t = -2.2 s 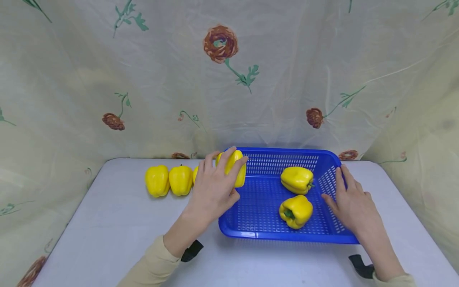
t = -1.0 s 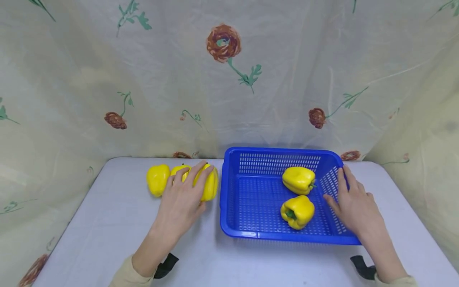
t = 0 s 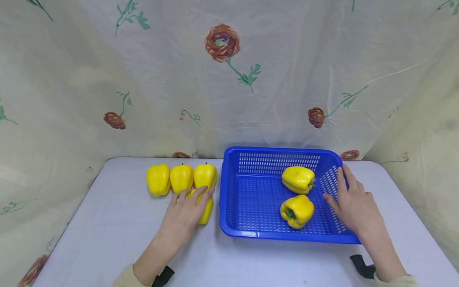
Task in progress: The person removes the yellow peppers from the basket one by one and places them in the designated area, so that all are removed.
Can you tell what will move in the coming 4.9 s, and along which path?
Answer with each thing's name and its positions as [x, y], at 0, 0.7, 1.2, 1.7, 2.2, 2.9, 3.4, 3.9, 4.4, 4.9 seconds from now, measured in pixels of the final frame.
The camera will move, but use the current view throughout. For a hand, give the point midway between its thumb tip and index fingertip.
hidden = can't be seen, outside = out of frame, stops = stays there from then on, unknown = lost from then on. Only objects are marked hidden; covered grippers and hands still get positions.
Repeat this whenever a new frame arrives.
left hand: [211, 196] [214, 199] [214, 194] [239, 185] [270, 186] [298, 201] [305, 207] [301, 208] [302, 210] [300, 214]

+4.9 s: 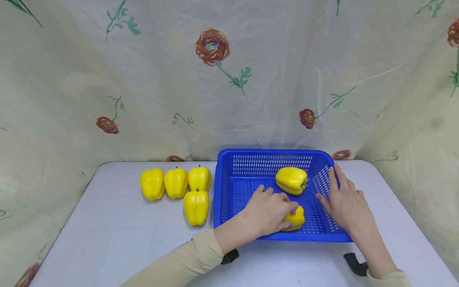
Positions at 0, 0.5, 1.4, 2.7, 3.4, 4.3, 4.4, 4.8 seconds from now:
yellow bell pepper: [289, 217] [284, 217] [276, 213] [235, 187] [189, 188] [170, 205] stops
left hand: [294, 214] [291, 214] [285, 216] [246, 191] [204, 187] [183, 202] stops

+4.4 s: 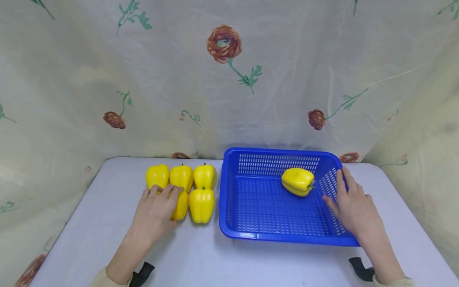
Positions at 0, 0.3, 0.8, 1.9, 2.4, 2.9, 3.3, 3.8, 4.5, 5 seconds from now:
left hand: [187, 203] [187, 203] [189, 201] [221, 176] [259, 168] [283, 160] [299, 162] [305, 166] [308, 177] [303, 177]

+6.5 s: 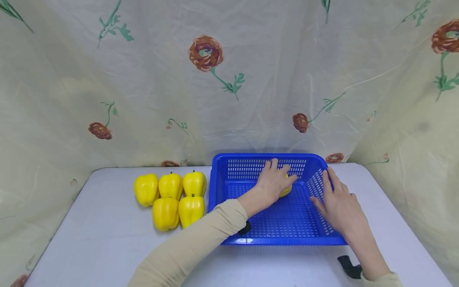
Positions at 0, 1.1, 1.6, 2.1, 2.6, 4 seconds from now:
yellow bell pepper: [280, 183] [277, 184] [274, 176] [260, 171] [230, 173] hidden
left hand: [290, 178] [284, 184] [282, 177] [268, 171] [240, 172] unknown

